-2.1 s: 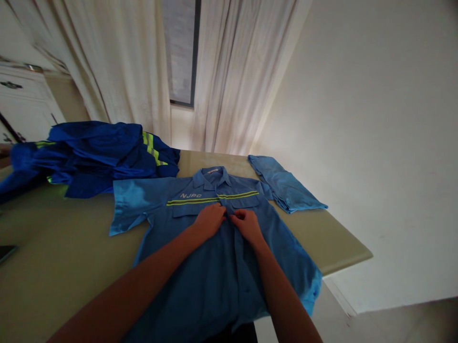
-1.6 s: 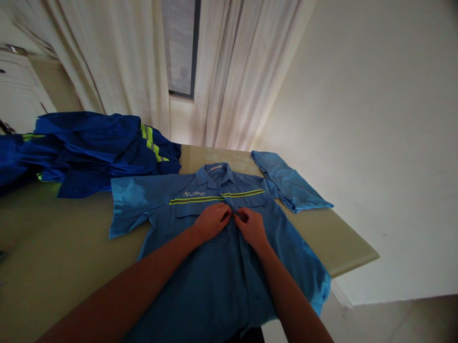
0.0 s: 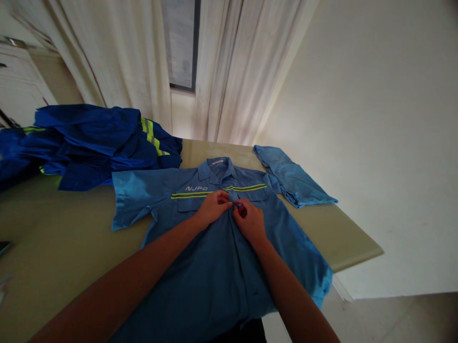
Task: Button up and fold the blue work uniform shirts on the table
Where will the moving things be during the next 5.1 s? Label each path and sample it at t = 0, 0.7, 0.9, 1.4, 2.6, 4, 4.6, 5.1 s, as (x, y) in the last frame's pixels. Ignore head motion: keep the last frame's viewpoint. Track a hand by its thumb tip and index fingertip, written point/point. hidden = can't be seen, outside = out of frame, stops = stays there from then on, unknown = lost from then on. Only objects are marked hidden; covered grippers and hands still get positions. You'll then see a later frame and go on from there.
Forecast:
blue short-sleeved work shirt with yellow chest stripe: (229, 232) (229, 233) (229, 235) (229, 241) (231, 254) (233, 259) (234, 254) (234, 253)
left hand: (232, 205)/(230, 199) (230, 201)/(229, 196) (229, 206)/(233, 204) (227, 212)/(231, 208) (238, 236)/(241, 239) (239, 241)/(241, 241) (247, 241)/(241, 234) (240, 238)/(237, 227)
right hand: (236, 209)/(233, 205) (235, 207)/(235, 204) (243, 199)/(241, 201) (249, 239)/(244, 239) (247, 241)/(247, 240) (249, 242)/(245, 245) (248, 242)/(246, 240) (248, 242)/(244, 239)

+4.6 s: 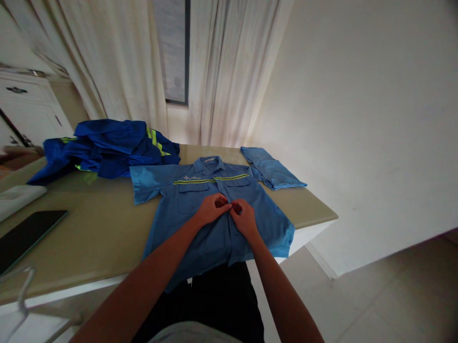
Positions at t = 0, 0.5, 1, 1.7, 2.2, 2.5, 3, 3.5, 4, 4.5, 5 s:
blue short-sleeved work shirt with yellow chest stripe: (222, 217) (222, 217) (222, 217) (222, 215) (221, 207) (222, 206) (220, 205) stops
left hand: (230, 207)/(227, 204) (226, 207)/(223, 200) (226, 205)/(223, 199) (221, 202)/(222, 203) (222, 186)/(217, 179) (220, 193)/(219, 186) (224, 228)/(230, 229) (233, 228)/(234, 230) (232, 229)/(236, 232) (232, 225)/(235, 228) (232, 223)/(232, 223)
right hand: (231, 208)/(230, 208) (231, 208)/(229, 207) (228, 210)/(228, 209) (231, 211)/(230, 211) (222, 238)/(226, 218) (228, 235)/(229, 224) (243, 228)/(239, 225) (244, 226)/(243, 226) (240, 228)/(238, 227) (240, 227)/(236, 227) (236, 225)/(234, 227)

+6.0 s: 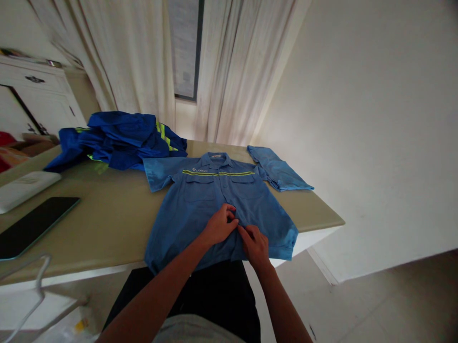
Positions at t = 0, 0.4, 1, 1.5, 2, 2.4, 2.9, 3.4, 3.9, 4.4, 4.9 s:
blue short-sleeved work shirt with yellow chest stripe: (222, 202) (222, 201) (221, 201) (221, 205) (221, 209) (223, 213) (222, 212) (222, 212) (218, 211) stops
left hand: (236, 220)/(234, 211) (238, 221)/(235, 213) (237, 219)/(235, 210) (201, 261)/(221, 244) (160, 287)/(145, 277) (162, 283)/(163, 278) unknown
right hand: (245, 232)/(235, 227) (243, 230)/(237, 225) (239, 227)/(239, 225) (286, 240)/(299, 239) (286, 251)/(284, 247) (293, 254)/(286, 247) (303, 239)/(312, 240) (232, 174)/(231, 172) (221, 168)/(225, 162) (219, 172)/(218, 171) (226, 164)/(224, 162)

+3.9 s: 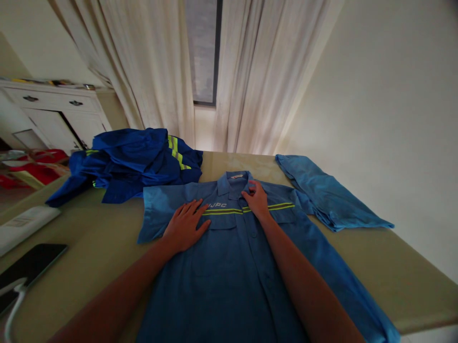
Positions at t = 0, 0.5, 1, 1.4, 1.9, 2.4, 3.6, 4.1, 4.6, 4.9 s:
left hand: (208, 221)/(208, 206) (159, 205)/(145, 211) (162, 195)/(157, 186) (225, 184)/(223, 176) (233, 184)/(232, 176) (222, 195)/(232, 198) (148, 216)/(136, 215) (227, 220)/(226, 201) (207, 249)/(208, 230) (185, 243)/(185, 244)
right hand: (244, 192)/(248, 182) (241, 197)/(239, 196) (250, 185)/(248, 183) (246, 179)/(249, 170) (257, 189)/(253, 179) (268, 194)/(257, 193) (204, 211)/(210, 196) (223, 188)/(218, 186) (226, 192)/(229, 183) (220, 185)/(223, 176)

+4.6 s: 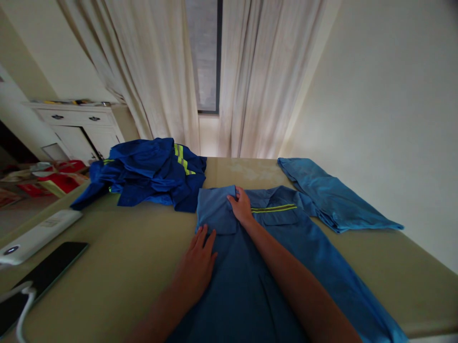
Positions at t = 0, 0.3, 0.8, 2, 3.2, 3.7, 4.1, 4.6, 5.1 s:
blue short-sleeved work shirt with yellow chest stripe: (245, 255) (246, 256) (247, 258) (256, 258) (260, 264) (262, 261) (257, 261) (252, 259) (251, 259)
left hand: (211, 249)/(212, 231) (190, 243)/(190, 244) (190, 233)/(200, 226) (281, 214)/(281, 202) (301, 226)/(300, 207) (297, 220)/(296, 207) unknown
right hand: (229, 195)/(231, 187) (223, 188)/(225, 180) (225, 194)/(225, 185) (316, 209)/(317, 209) (343, 196)/(340, 201) (299, 194)/(302, 194) (282, 230)/(287, 207) (291, 232)/(286, 234) (293, 229)/(290, 231)

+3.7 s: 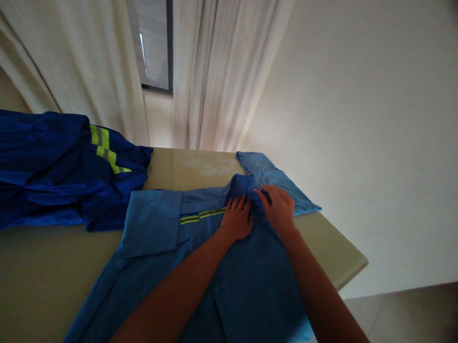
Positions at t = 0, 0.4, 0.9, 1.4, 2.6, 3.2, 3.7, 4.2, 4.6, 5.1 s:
blue short-sleeved work shirt with yellow chest stripe: (218, 265) (214, 266) (208, 263) (207, 264) (202, 298) (207, 320) (197, 227) (196, 228) (193, 237) (195, 298)
right hand: (255, 193)/(258, 192) (238, 230)/(244, 206) (247, 230)/(243, 233) (249, 227)/(246, 228) (343, 304)/(362, 291) outside (276, 179)/(260, 187) (252, 212)/(261, 203) (279, 224)/(278, 229) (294, 256)/(298, 256)

